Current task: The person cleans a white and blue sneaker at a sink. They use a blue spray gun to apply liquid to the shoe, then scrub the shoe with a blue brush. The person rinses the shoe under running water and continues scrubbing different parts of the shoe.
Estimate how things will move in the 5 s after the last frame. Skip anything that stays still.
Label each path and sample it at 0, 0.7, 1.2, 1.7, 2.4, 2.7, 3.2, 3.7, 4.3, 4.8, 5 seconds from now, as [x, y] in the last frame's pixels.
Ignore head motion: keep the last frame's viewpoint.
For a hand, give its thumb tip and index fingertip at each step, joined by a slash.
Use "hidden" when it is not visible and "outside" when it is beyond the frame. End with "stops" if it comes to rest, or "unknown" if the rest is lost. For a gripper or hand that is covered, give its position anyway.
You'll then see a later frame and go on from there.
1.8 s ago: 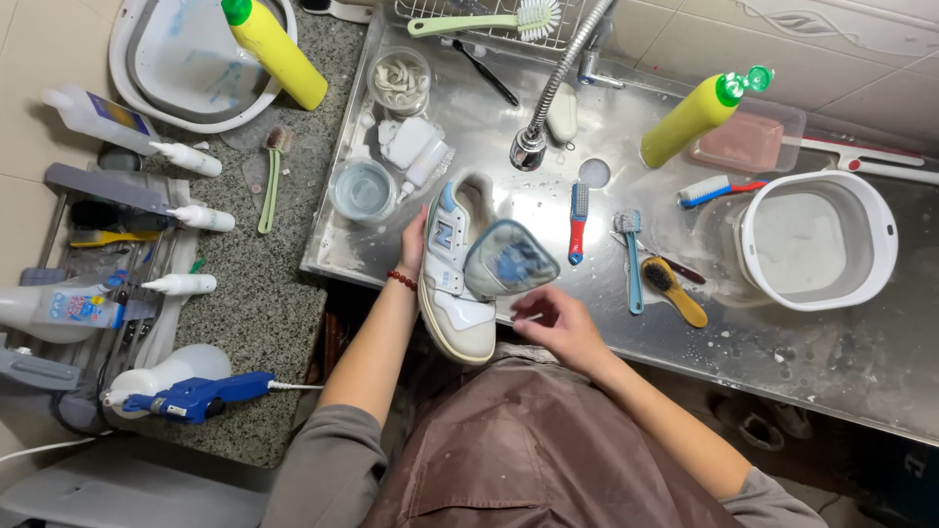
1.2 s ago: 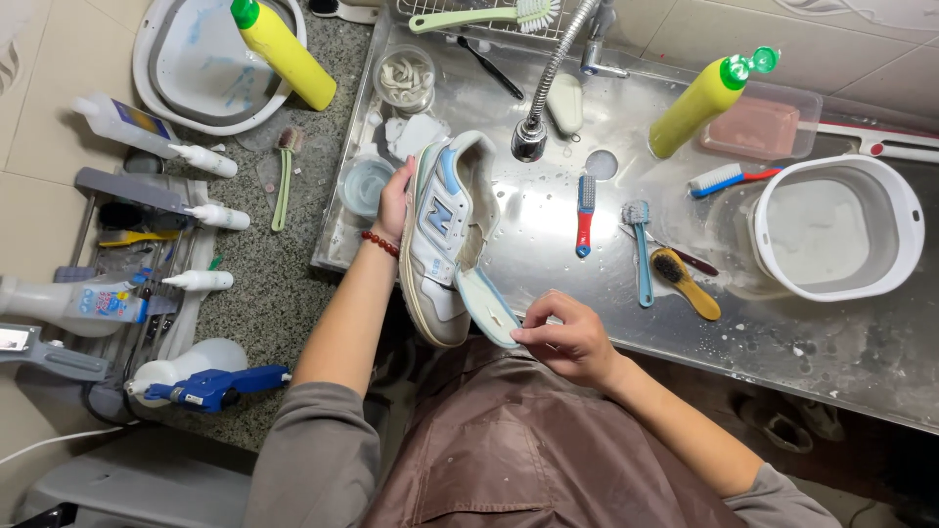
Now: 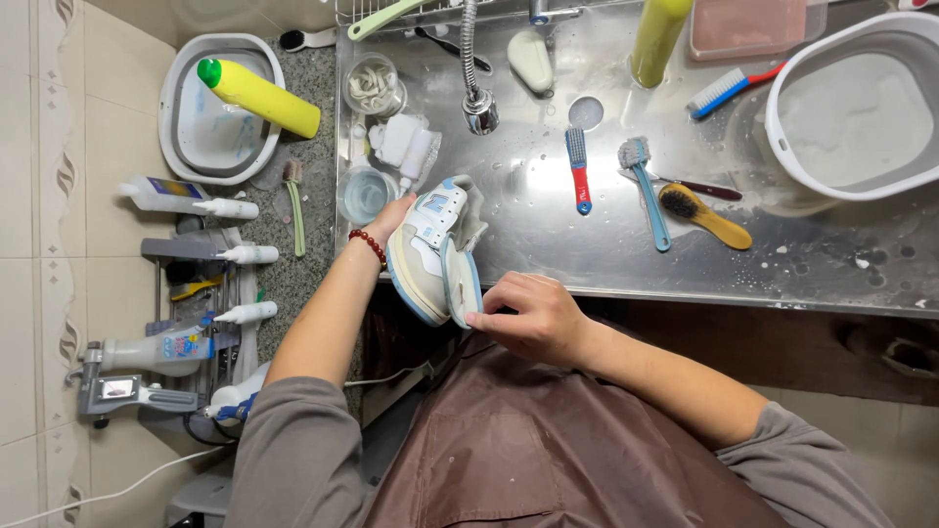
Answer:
white and blue sneaker: [436, 252] [490, 263] [493, 263] [480, 242] [502, 234] [460, 204] [446, 199] [479, 201] [531, 178] [513, 160] [502, 156]
left hand: [415, 194]/[433, 207] [512, 239]/[514, 238] [508, 242]/[535, 237] [476, 230]/[514, 227] [449, 230]/[497, 228] [400, 186]/[433, 169] [382, 176]/[417, 162] [427, 201]/[450, 176] [426, 182]/[478, 173] [467, 192]/[499, 184] [460, 196]/[475, 170]
right hand: [489, 323]/[469, 318] [503, 344]/[482, 330] [495, 340]/[471, 324] [515, 303]/[498, 273] [546, 272]/[554, 233] [574, 245]/[564, 226] [561, 250]/[561, 221] [594, 229]/[584, 223] [672, 129]/[660, 134] [624, 70]/[612, 71] [612, 89]/[601, 80]

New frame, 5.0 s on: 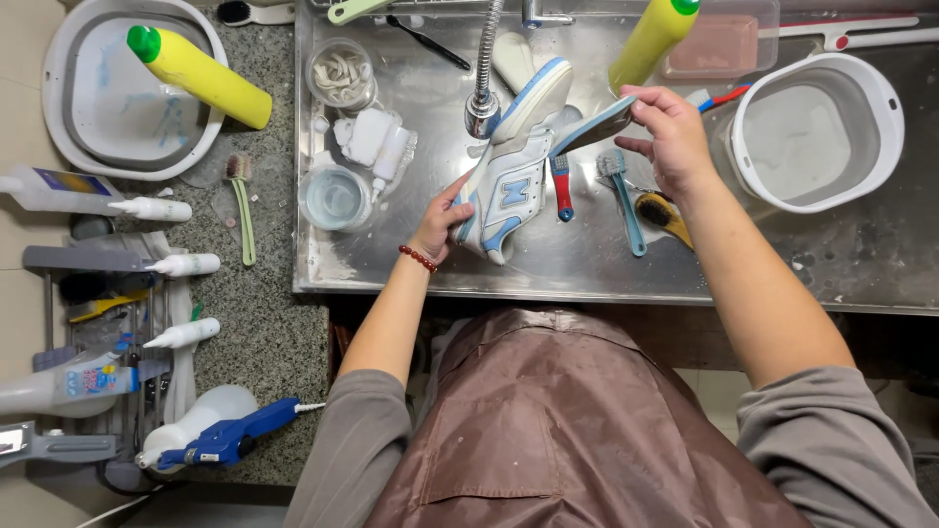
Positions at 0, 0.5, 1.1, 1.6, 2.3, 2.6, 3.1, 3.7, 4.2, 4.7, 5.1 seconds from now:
white and blue sneaker: [519, 164] [556, 146] [642, 147] [527, 199] [467, 219] [464, 214] [433, 207] [454, 205] stops
blue spray gun with white tank: [220, 436] [220, 436] [220, 436] [220, 436] [220, 436] [220, 436] [220, 436] [230, 445] [322, 387] [480, 255] [607, 227]
left hand: [470, 204]/[478, 175] [499, 207]/[478, 153] [522, 211]/[528, 154] [445, 207]/[467, 210] [434, 239]/[480, 247] [442, 238]/[459, 233] [405, 281]/[400, 289] [265, 406]/[265, 420] [371, 374]/[341, 371] [516, 313]/[472, 270] [561, 307]/[560, 281]
right hand: [637, 104]/[625, 94] [632, 126]/[625, 116] [664, 133]/[656, 120] [626, 171]/[612, 164] [573, 166]/[570, 188] [517, 198]/[525, 183] [506, 214]/[506, 196] [525, 230]/[525, 233] [476, 292]/[474, 289] [515, 310]/[498, 275] [604, 302]/[604, 265]

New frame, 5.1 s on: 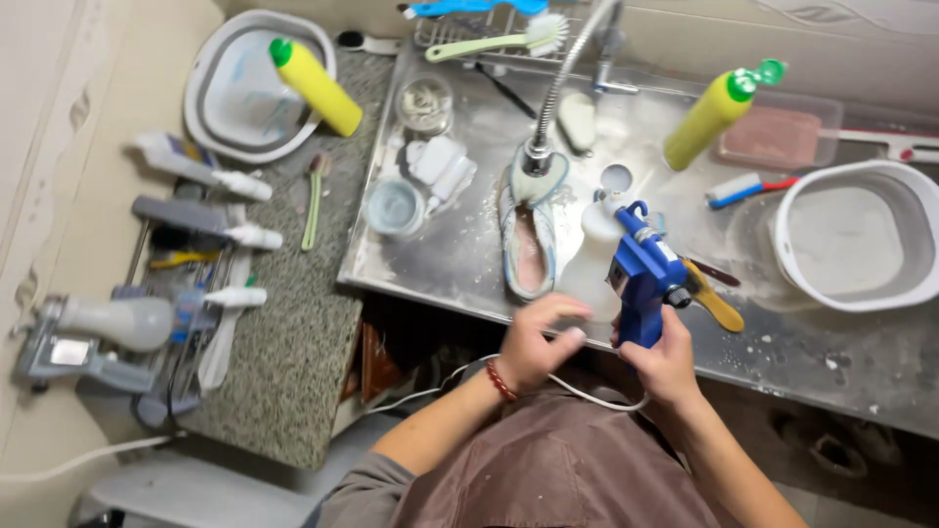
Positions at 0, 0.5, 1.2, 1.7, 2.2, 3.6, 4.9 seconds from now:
blue spray gun with white tank: [638, 271] [630, 339] [602, 293] [625, 300] [632, 301] [639, 302] [633, 287]
left hand: [580, 335]/[584, 311] [530, 167]/[524, 167] [529, 160]/[539, 171] [528, 160]/[537, 173] [525, 163]/[531, 177] [529, 163]/[538, 179] [547, 176]/[544, 186]
right hand: [622, 345]/[629, 310] [609, 395]/[610, 380] [594, 361]/[606, 329] [612, 365]/[623, 332] [618, 367]/[625, 332] [620, 367]/[639, 326] [617, 354]/[631, 322]

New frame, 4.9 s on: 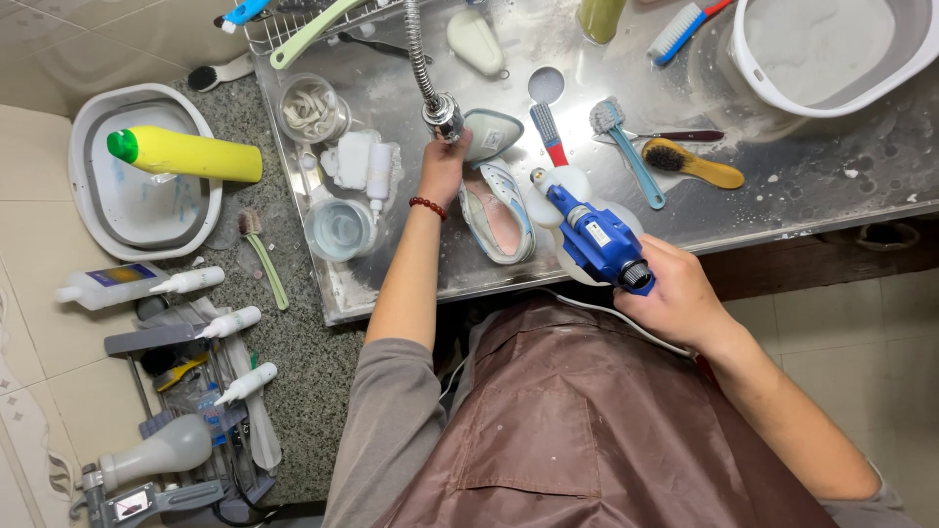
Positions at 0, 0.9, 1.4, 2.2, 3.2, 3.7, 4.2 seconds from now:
blue spray gun with white tank: [596, 239] [586, 243] [591, 246] [591, 244] [587, 256] [586, 259] [577, 265]
left hand: [468, 131]/[472, 139] [456, 141]/[464, 131] [452, 144]/[462, 132] [452, 145]/[462, 131] [439, 133]/[448, 134] [426, 129]/[444, 126] [427, 130]/[442, 127]
right hand: [619, 295]/[617, 255] [610, 296]/[607, 255] [616, 297]/[612, 256] [613, 295]/[610, 258] [616, 306]/[621, 274] [615, 308]/[617, 270] [610, 311]/[613, 279]

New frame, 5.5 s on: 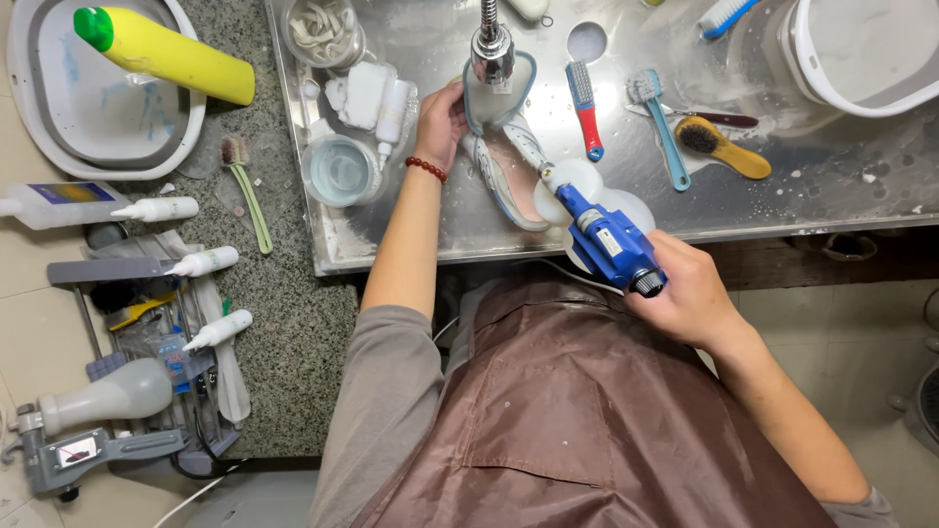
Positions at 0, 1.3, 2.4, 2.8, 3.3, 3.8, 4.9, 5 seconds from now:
white and blue sneaker: [503, 147] [504, 152] [511, 148] [510, 136] [508, 128] [515, 129] [531, 126] [532, 125]
blue spray gun with white tank: [607, 241] [633, 226] [657, 231] [675, 216] [700, 211] [696, 206] [665, 222] [664, 228]
left hand: [452, 85]/[474, 85] [475, 94]/[486, 97] [501, 137]/[507, 120] [516, 167]/[521, 166] [483, 122]/[491, 111] [513, 112]/[504, 112] [500, 116]/[517, 113] [498, 115]/[516, 112]
right hand: [629, 291]/[630, 252] [652, 282]/[651, 241] [674, 287]/[663, 244] [694, 270]/[683, 234] [722, 265]/[710, 230] [722, 261]/[712, 223] [699, 273]/[695, 238] [703, 276]/[696, 237]

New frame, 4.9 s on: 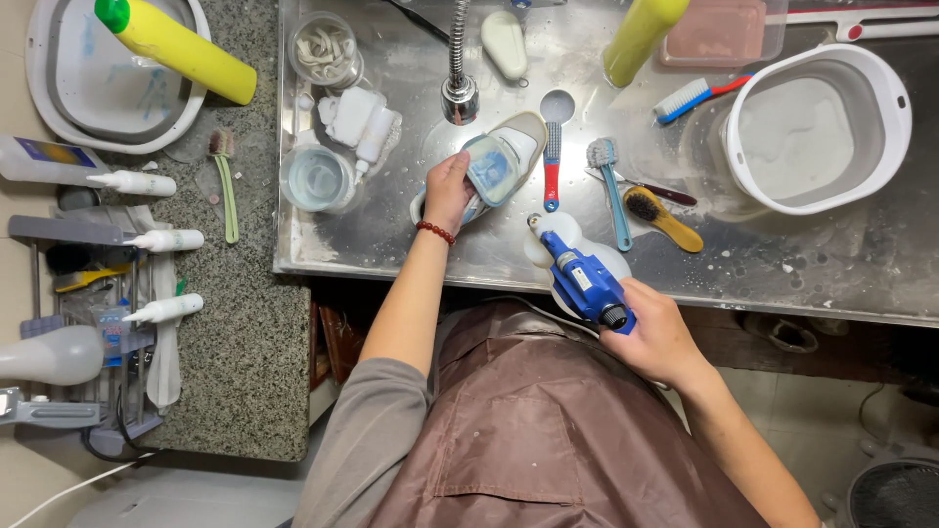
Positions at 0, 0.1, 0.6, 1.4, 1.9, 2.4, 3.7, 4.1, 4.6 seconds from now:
blue spray gun with white tank: [584, 279] [582, 284] [583, 278] [583, 297] [589, 295] [585, 302] [588, 292] [588, 303] [592, 289]
left hand: [461, 154]/[479, 154] [460, 153]/[479, 153] [461, 151]/[481, 153] [456, 145]/[473, 147] [457, 141]/[474, 144] [466, 159]/[479, 157] [462, 166]/[478, 162] [459, 168]/[478, 165] [461, 173]/[481, 170]
right hand: [606, 330]/[607, 298] [608, 334]/[608, 297] [606, 328]/[603, 290] [609, 350]/[612, 318] [609, 347]/[609, 311] [607, 356]/[608, 321] [606, 347]/[606, 307] [609, 356]/[613, 325] [607, 346]/[617, 314]

